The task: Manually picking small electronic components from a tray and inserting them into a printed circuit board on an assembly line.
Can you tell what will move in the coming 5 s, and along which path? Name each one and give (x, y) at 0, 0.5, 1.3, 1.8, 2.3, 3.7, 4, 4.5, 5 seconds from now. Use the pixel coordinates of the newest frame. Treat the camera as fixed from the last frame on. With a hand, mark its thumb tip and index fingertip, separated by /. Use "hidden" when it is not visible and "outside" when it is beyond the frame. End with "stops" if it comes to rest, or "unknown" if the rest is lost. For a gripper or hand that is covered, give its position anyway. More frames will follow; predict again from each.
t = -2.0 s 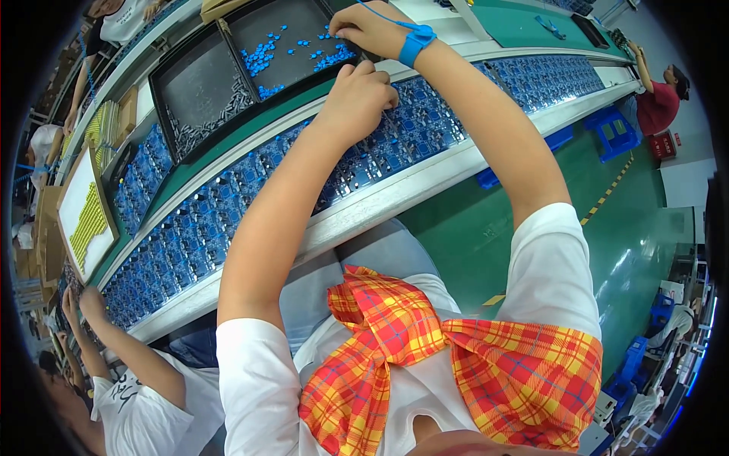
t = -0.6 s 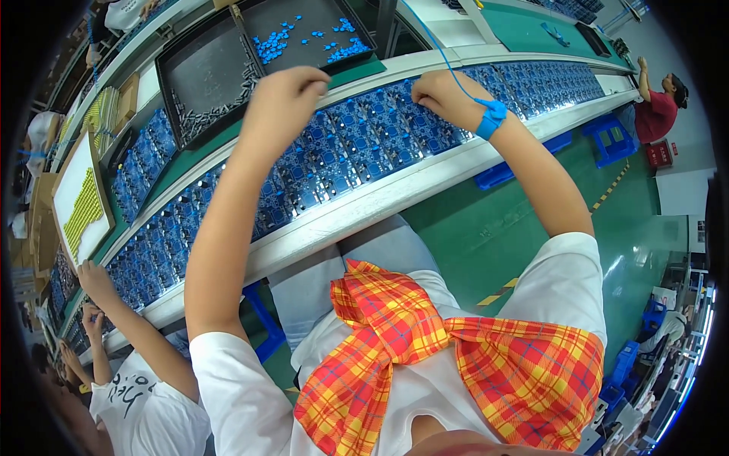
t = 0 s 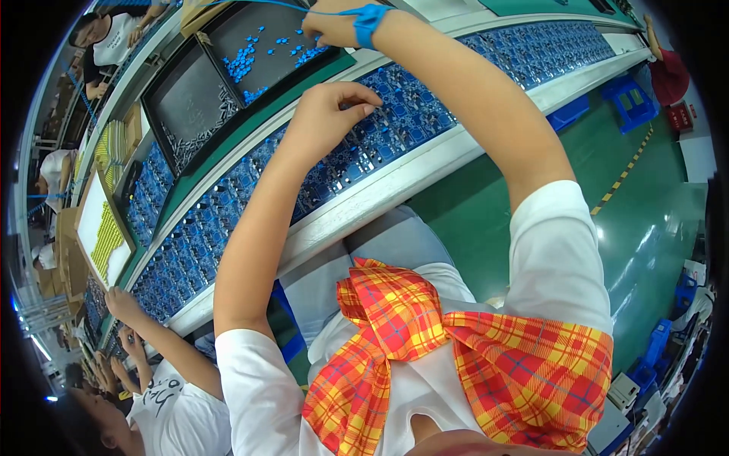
left hand: (366, 112)/(371, 104) (380, 113)/(386, 109) (384, 113)/(390, 112) (214, 105)/(213, 96) (225, 111)/(222, 110) (247, 98)/(244, 101) (248, 100)/(244, 103) (251, 97)/(249, 97) (258, 91)/(256, 92)
right hand: (314, 38)/(319, 33) (306, 37)/(306, 38) (297, 34)/(295, 34) (399, 89)/(393, 83) (419, 106)/(413, 103) (525, 85)/(531, 72) (523, 85)/(529, 73) stops

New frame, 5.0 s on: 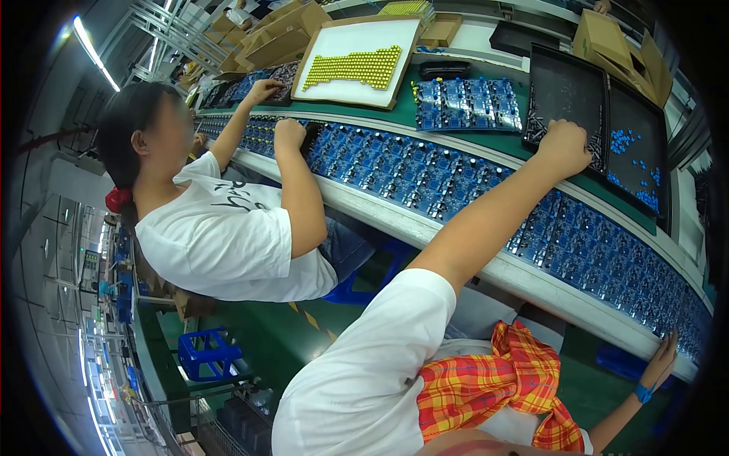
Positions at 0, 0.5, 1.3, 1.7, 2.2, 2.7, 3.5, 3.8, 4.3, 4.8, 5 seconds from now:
small dark capacitor: hidden hidden hidden (610, 190) (610, 240) (625, 257) (638, 273) (614, 302) (614, 303) hidden hidden
left hand: (583, 153)/(578, 149) (595, 160)/(589, 155) (610, 157)/(607, 155) (608, 188)/(609, 182) (605, 240)/(609, 234) (621, 256)/(625, 249) (635, 268)/(638, 266) (614, 297)/(614, 297) (613, 297)/(615, 299) (612, 299)/(617, 300) (622, 258)/(630, 259)
right hand: (668, 340)/(674, 330) (667, 341)/(673, 330) (668, 344)/(672, 334) (682, 331)/(685, 324) (638, 189)/(643, 184) (647, 183)/(647, 179) (663, 206)/(663, 202) (669, 258)/(668, 250) (663, 267)/(662, 259) (660, 266)/(661, 258) (664, 273)/(664, 265)

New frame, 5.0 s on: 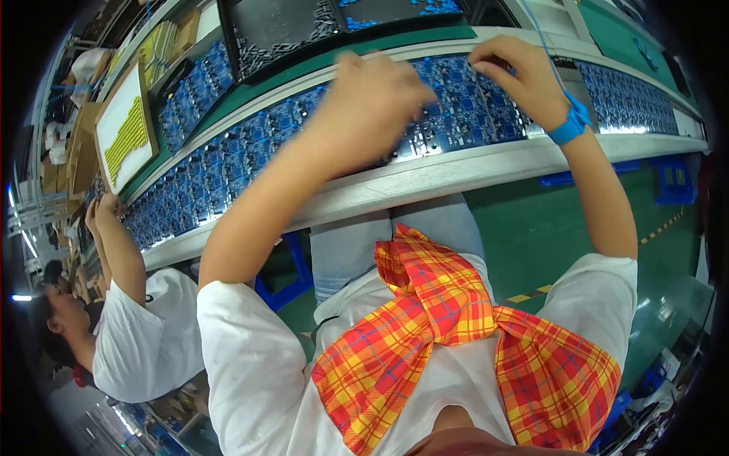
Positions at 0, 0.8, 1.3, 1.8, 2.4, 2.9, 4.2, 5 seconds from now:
small dark capacitor: hidden (310, 34) (414, 69) (435, 73) (443, 79) hidden hidden hidden
left hand: (392, 98)/(409, 89) (309, 33)/(307, 30) (406, 70)/(410, 62) (429, 75)/(432, 68) (439, 75)/(443, 75) (438, 74)/(444, 76) (299, 22)/(297, 19) (387, 62)/(391, 53)
right hand: (482, 65)/(476, 58) (461, 49)/(461, 46) (459, 54)/(457, 49) (456, 9)/(459, 7) outside outside (474, 77)/(472, 73) (467, 79)/(455, 71)

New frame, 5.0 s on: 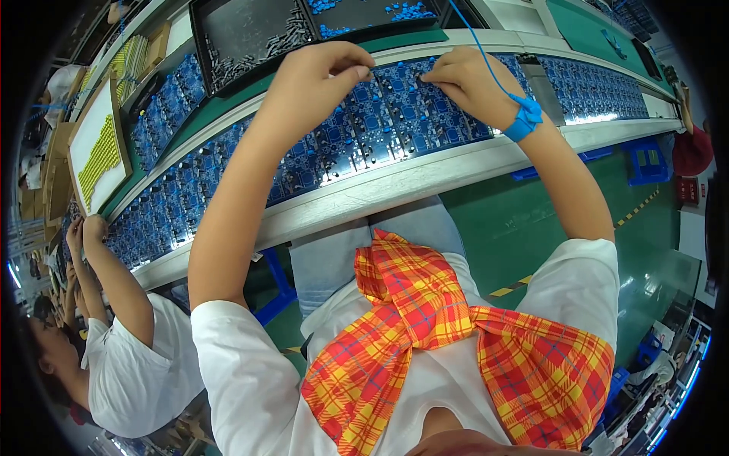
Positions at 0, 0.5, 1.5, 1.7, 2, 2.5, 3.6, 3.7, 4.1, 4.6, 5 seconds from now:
small dark capacitor: (372, 71) (396, 88) (434, 111) (435, 113) (439, 112) hidden hidden hidden hidden hidden hidden
small dark capacitor: hidden hidden hidden hidden hidden hidden hidden hidden (302, 43) (401, 111) (402, 113)
left hand: (362, 69)/(366, 59) (390, 89)/(396, 81) (422, 107)/(435, 106) (421, 106)/(436, 107) (419, 103)/(438, 106) (253, 52)/(248, 42) (269, 47)/(269, 49) (267, 43)/(265, 44) (298, 48)/(297, 42) (396, 111)/(399, 105) (395, 115)/(398, 108)
right hand: (440, 82)/(428, 75) (427, 28)/(423, 22) outside outside outside (501, 111)/(503, 105) (514, 102)/(516, 96) (510, 101)/(511, 94) (463, 107)/(458, 102) (459, 109)/(456, 106) (455, 110)/(453, 107)

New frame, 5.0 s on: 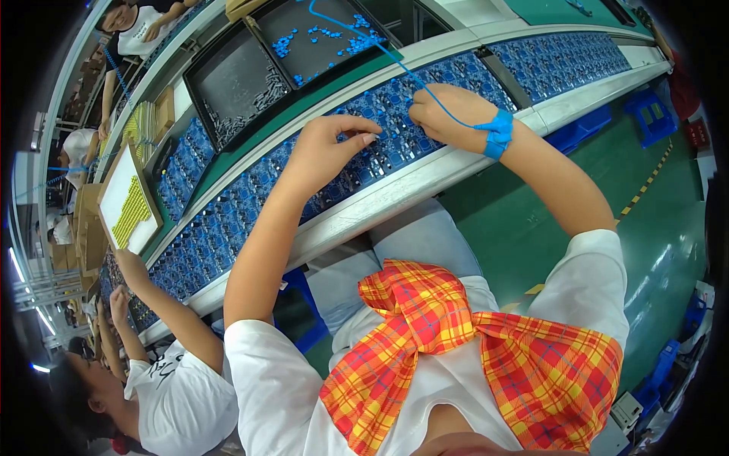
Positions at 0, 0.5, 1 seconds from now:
small dark capacitor: (377, 137) (396, 148) (412, 154)
left hand: (370, 140)/(374, 133) (388, 150)/(393, 143) (407, 153)/(412, 148)
right hand: (427, 121)/(425, 119) (403, 97)/(397, 86) (342, 31)/(344, 34)

